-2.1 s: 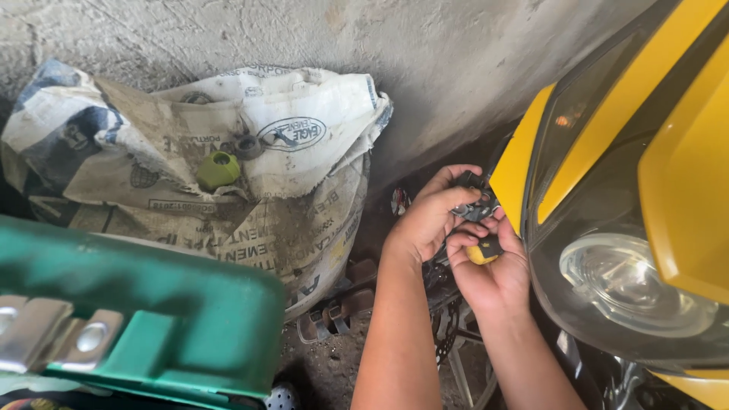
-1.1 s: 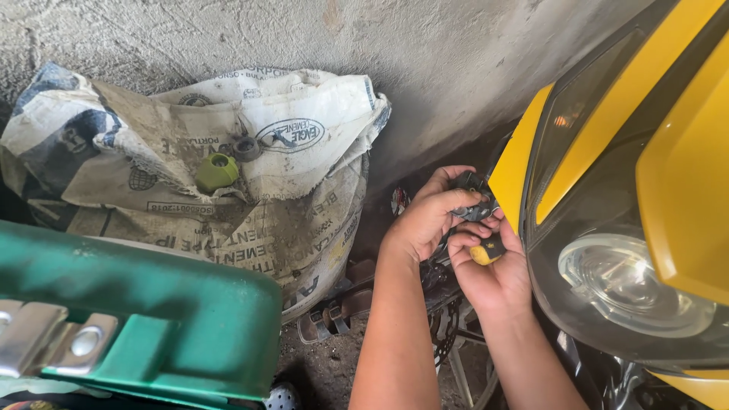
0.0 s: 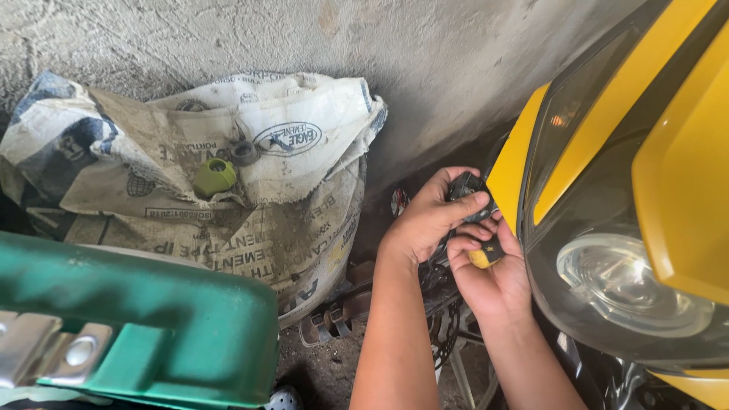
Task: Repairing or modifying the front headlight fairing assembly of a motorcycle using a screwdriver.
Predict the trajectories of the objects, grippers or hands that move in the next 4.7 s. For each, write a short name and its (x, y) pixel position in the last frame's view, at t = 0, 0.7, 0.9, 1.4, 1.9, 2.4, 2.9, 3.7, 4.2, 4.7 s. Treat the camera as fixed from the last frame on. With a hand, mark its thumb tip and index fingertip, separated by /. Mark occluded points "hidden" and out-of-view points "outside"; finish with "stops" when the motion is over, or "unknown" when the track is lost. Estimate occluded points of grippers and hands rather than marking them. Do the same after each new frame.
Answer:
stubby black and yellow screwdriver: (486, 254) (486, 259) (477, 256) (480, 249) (481, 248) (478, 247) (484, 238) stops
small black auxiliary light: (470, 196) (472, 191) (471, 191) (472, 192) (473, 191) (471, 194) (473, 195) (474, 199) (483, 205) (481, 203)
left hand: (484, 194)/(480, 174) (485, 188)/(480, 169) (483, 188)/(479, 170) (485, 189)/(481, 171) (485, 188)/(481, 171) (484, 190)/(480, 172) (488, 192)/(483, 174) (487, 187)/(484, 176) (470, 172)/(485, 179) (473, 175)/(487, 177)
right hand: (508, 212)/(500, 215) (519, 237)/(502, 207) (495, 234)/(496, 207) (507, 220)/(497, 211) (507, 221)/(499, 219) (501, 222)/(497, 215) (484, 233)/(495, 214) (512, 236)/(491, 229) (507, 244)/(490, 228) (503, 239)/(490, 222)

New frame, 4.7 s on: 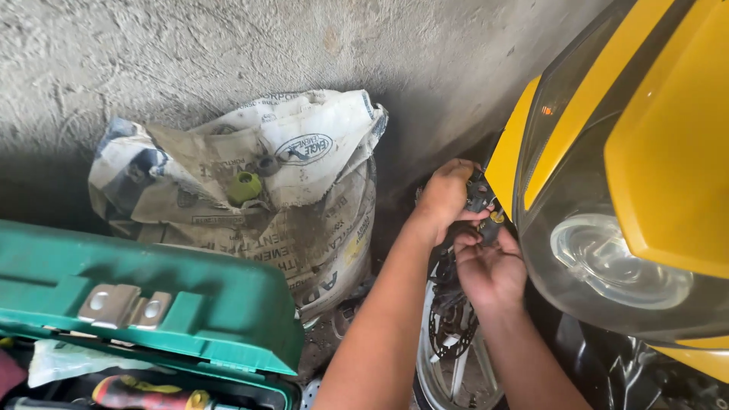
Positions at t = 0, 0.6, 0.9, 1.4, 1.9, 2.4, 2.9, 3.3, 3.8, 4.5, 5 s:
left hand: (469, 167)/(484, 166) (472, 159)/(483, 168) (474, 163)/(483, 171) (466, 146)/(483, 172) (477, 154)/(489, 169) (483, 170)/(489, 169) (487, 163)/(489, 169) (491, 169)/(484, 162) stops
right hand: (506, 222)/(492, 207) (491, 213)/(482, 206) (490, 211)/(483, 206) (488, 209)/(478, 218) (467, 208)/(479, 202) (463, 211)/(477, 210) (467, 211)/(476, 212) (476, 208)/(475, 207) (473, 206)/(479, 214) (470, 208)/(478, 215) (467, 207)/(472, 216)

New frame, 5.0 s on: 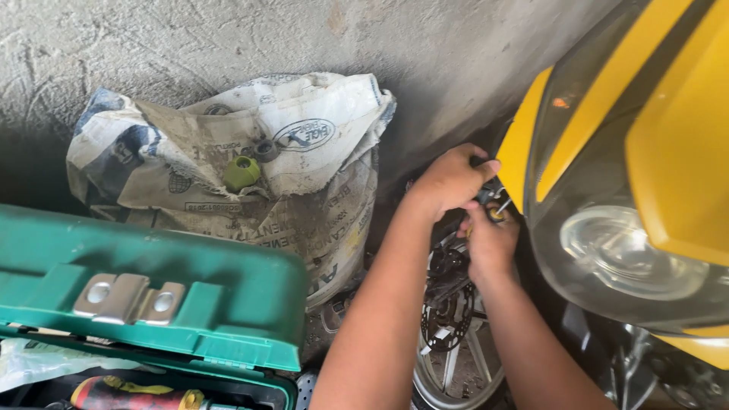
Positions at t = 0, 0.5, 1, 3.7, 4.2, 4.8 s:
stubby black and yellow screwdriver: (494, 213) (557, 392) outside hidden hidden outside
small black auxiliary light: (485, 179) (505, 186) (554, 151) stops
motorcycle front wheel with black fender: (496, 330) (496, 330) (496, 330) (538, 349) (515, 311) (520, 314)
left hand: (496, 165)/(487, 159) (490, 158)/(452, 155) (510, 213)/(505, 214) (606, 357)/(552, 282) (545, 341)/(499, 228) (536, 328)/(508, 239)
right hand: (469, 204)/(474, 213) (518, 394)/(527, 400) outside unknown

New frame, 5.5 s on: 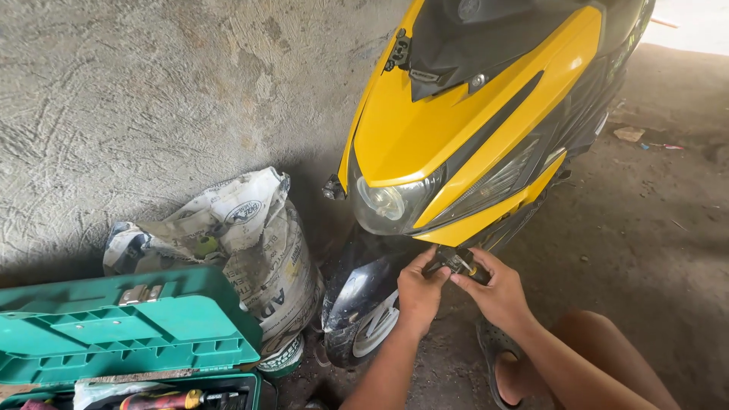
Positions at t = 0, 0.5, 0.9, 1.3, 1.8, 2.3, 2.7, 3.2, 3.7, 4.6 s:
stubby black and yellow screwdriver: (476, 271) (477, 266) (482, 266) (508, 262) (528, 265) (542, 270) (535, 268) (526, 269) (510, 269) (510, 267)
small black auxiliary light: (334, 188) (334, 188) (334, 188) (334, 188) (323, 190) (323, 190) (319, 195) (320, 194) (323, 190) (325, 190)
left hand: (448, 270)/(438, 246) (452, 267)/(438, 244) (389, 244)/(384, 236) (314, 197)/(311, 196) (315, 183)/(325, 178) (317, 181)/(329, 177) (302, 188)/(325, 184) (315, 188)/(333, 183) (317, 182)/(333, 174) (330, 178)/(331, 178)
right hand: (455, 278)/(463, 254) (460, 275)/(467, 254) (465, 274)/(475, 250) (493, 263)/(491, 259) (514, 268)/(515, 273) (524, 270)/(527, 266) (519, 268)/(522, 267) (517, 271)/(515, 276) (497, 271)/(493, 258) (498, 270)/(494, 265)

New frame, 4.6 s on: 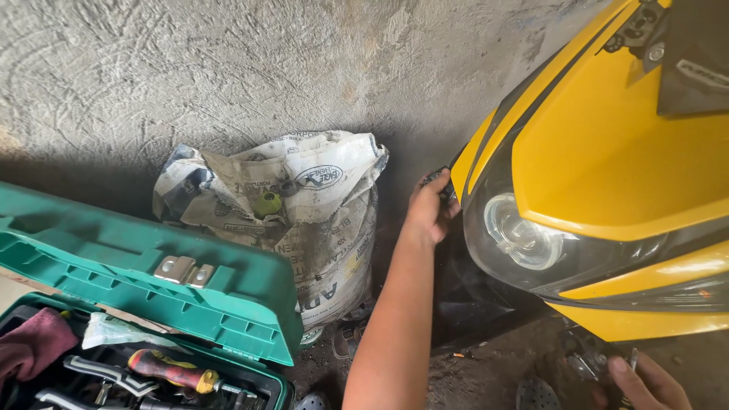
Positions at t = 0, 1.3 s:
stubby black and yellow screwdriver: (633, 367) (451, 332)
small black auxiliary light: (444, 188) (447, 214)
motorcycle front wheel with black fender: (458, 305) (449, 386)
left hand: (445, 171)/(438, 169) (435, 345)/(430, 331)
right hand: (616, 363)/(604, 350) (447, 318)/(441, 301)

